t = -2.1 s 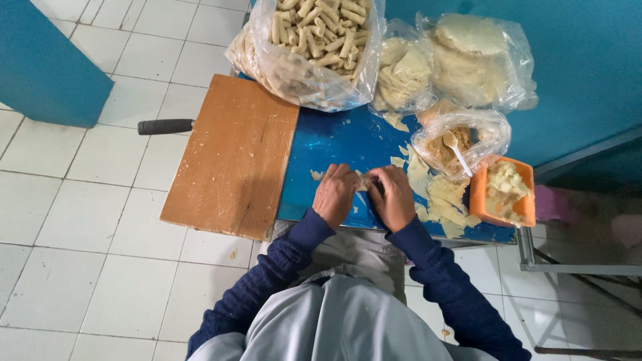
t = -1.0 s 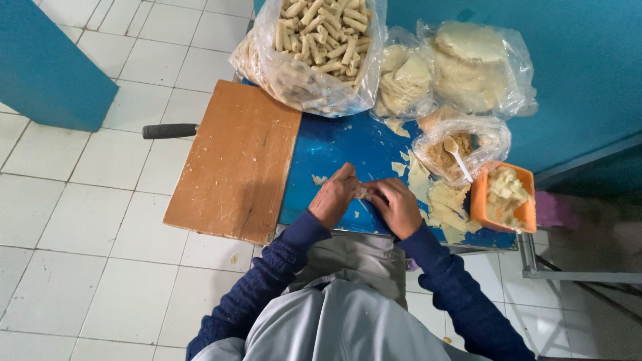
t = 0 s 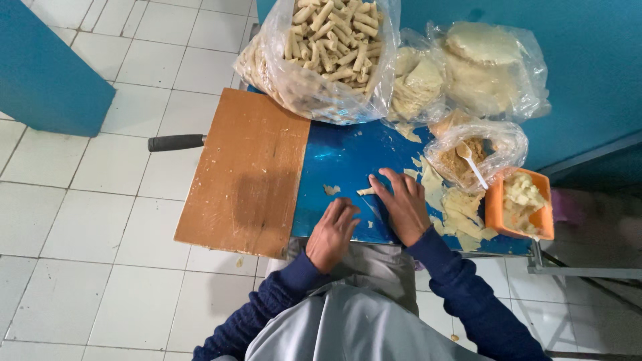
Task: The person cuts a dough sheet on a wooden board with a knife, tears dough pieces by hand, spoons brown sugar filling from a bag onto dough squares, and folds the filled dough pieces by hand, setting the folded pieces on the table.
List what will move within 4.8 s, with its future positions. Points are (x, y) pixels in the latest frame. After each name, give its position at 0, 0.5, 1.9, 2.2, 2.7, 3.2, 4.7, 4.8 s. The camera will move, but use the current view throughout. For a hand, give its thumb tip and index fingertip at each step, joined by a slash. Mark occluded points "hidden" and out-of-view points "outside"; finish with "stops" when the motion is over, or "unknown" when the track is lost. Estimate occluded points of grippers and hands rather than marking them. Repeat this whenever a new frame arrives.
small rolled dough piece: (368, 192) (400, 176) hidden hidden hidden hidden hidden hidden
stack of dough squares: hidden hidden hidden hidden (438, 106) (348, 169) (353, 177) (352, 181)
left hand: (356, 225)/(357, 215) (357, 237)/(362, 229) (354, 226)/(356, 218) (354, 227)/(356, 218) (363, 218)/(369, 209) (354, 176)/(357, 162) (344, 183)/(353, 175) (347, 186)/(354, 179)
right hand: (391, 199)/(371, 177) (406, 174)/(399, 162) (423, 75)/(424, 65) (429, 86)/(430, 82) (449, 94)/(440, 98) (368, 188)/(357, 164) (361, 188)/(365, 178) (361, 191)/(365, 184)

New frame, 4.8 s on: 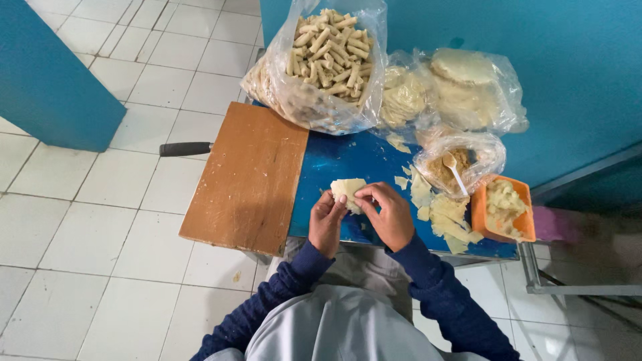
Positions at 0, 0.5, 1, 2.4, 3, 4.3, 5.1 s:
stack of dough squares: (347, 192) (344, 205) (340, 203) (343, 210) (346, 204) (348, 208) (337, 211)
thin dough square: hidden (371, 192) (366, 170) stops
thin dough square: hidden hidden hidden (387, 153) (370, 174) stops
left hand: (343, 197)/(349, 191) (340, 202)/(341, 193) (329, 203)/(337, 196) (337, 207)/(340, 197) (334, 204)/(343, 197) (349, 211)/(349, 203) (336, 208)/(338, 201)
right hand: (356, 200)/(359, 194) (386, 184)/(381, 182) (381, 181)/(376, 173) (393, 164)/(392, 162) (375, 188)/(370, 181) (360, 204)/(357, 207) (406, 166)/(406, 167)

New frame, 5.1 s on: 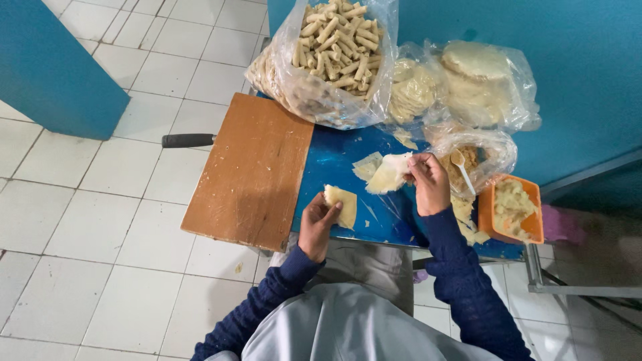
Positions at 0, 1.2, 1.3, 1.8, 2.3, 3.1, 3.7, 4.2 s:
thin dough square: (389, 173) (370, 181) (370, 182) (373, 179) (373, 179) (373, 179) hidden hidden
thin dough square: hidden (350, 216) (350, 216) (366, 207) (368, 198) (367, 204) (374, 187) (375, 185)
left hand: (340, 203)/(342, 196) (324, 203)/(331, 193) (323, 203)/(331, 192) (327, 200)/(337, 191) (364, 209)/(345, 189) (346, 207)/(341, 195) (331, 203)/(326, 191) (333, 199)/(335, 188)
right hand: (412, 161)/(412, 162) (372, 193)/(370, 188) (374, 192)/(371, 186) (373, 204)/(367, 199) (372, 199)/(370, 187) (381, 199)/(377, 199) (379, 192)/(379, 188) (365, 205)/(366, 191)

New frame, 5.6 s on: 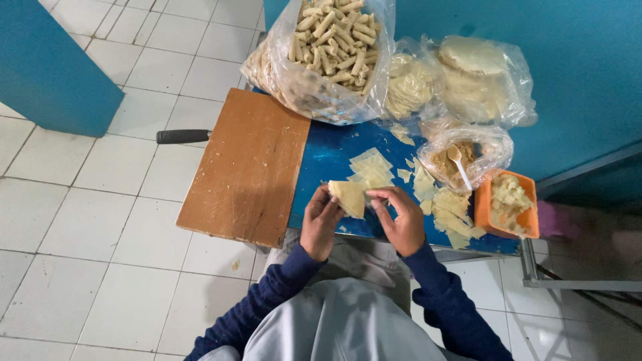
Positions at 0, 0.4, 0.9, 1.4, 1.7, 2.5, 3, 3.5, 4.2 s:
stack of dough squares: (348, 198) (350, 203) (339, 200) (343, 198) (353, 199) (354, 204) (337, 205) (335, 201) (355, 204)
thin dough square: hidden (363, 198) (389, 179) (375, 187) (375, 187) (375, 187) hidden hidden hidden
thin dough square: hidden hidden hidden hidden hidden hidden (388, 198) (372, 195) (373, 193)
left hand: (335, 196)/(340, 187) (345, 199)/(347, 193) (330, 198)/(332, 192) (337, 200)/(336, 192) (347, 201)/(345, 199) (357, 206)/(349, 201) (333, 203)/(330, 197) (322, 199)/(321, 197) (344, 204)/(348, 206)
right hand: (371, 203)/(369, 194) (370, 200)/(368, 198) (396, 189)/(396, 184) (377, 208)/(373, 198) (360, 211)/(366, 200) (368, 203)/(366, 205) (400, 193)/(398, 193) (381, 215)/(373, 207) (362, 211)/(365, 206)

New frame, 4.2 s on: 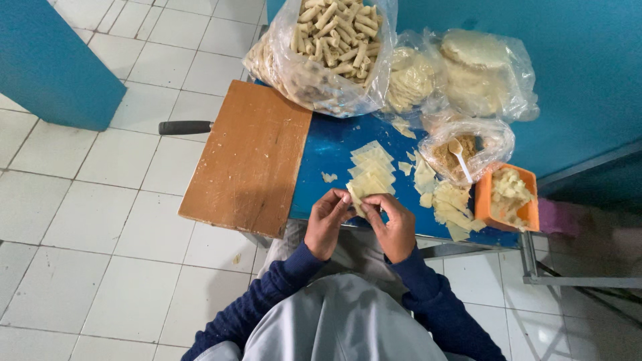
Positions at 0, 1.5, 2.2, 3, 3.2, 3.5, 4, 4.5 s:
stack of dough squares: (356, 198) (352, 201) (339, 198) (357, 196) (360, 202) (363, 207) (342, 208) (333, 212)
thin dough square: hidden hidden hidden hidden hidden hidden (395, 195) (367, 211)
left hand: (345, 197)/(349, 200) (348, 197)/(342, 201) (323, 192)/(327, 193) (340, 193)/(349, 196) (355, 203)/(350, 198) (356, 205)/(354, 203) (325, 197)/(330, 203) (326, 204)/(323, 194)
right hand: (363, 205)/(366, 200) (358, 214)/(365, 202) (386, 206)/(383, 200) (360, 206)/(361, 199) (368, 206)/(362, 205) (376, 208)/(373, 208) (406, 194)/(404, 191) (376, 227)/(370, 220)

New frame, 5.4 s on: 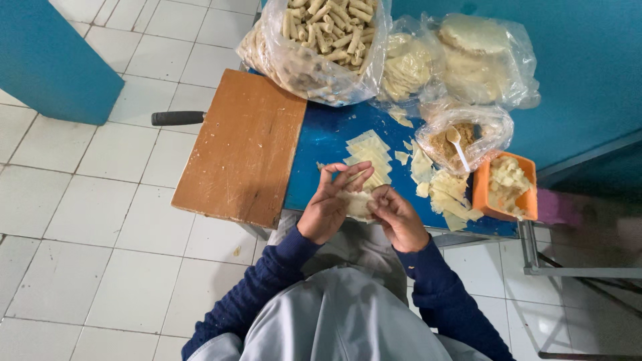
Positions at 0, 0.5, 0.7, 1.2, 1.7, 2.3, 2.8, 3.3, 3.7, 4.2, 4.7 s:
left hand: (346, 208)/(346, 168) (355, 189)/(365, 177) (349, 195)/(356, 187) (340, 206)/(349, 195) (350, 228)/(360, 207) (350, 232)/(358, 208) (346, 232)/(356, 209) (353, 235)/(357, 208) (362, 236)/(362, 206) (362, 233)/(363, 207) (369, 242)/(362, 214)
right hand: (374, 205)/(374, 200) (385, 192)/(382, 185) (379, 198)/(376, 192) (376, 205)/(370, 199) (380, 221)/(371, 213) (471, 216)/(499, 198) (467, 210)/(492, 202) (453, 210)/(458, 190) (393, 213)/(369, 195) (393, 209)/(363, 195) (401, 203)/(367, 184)

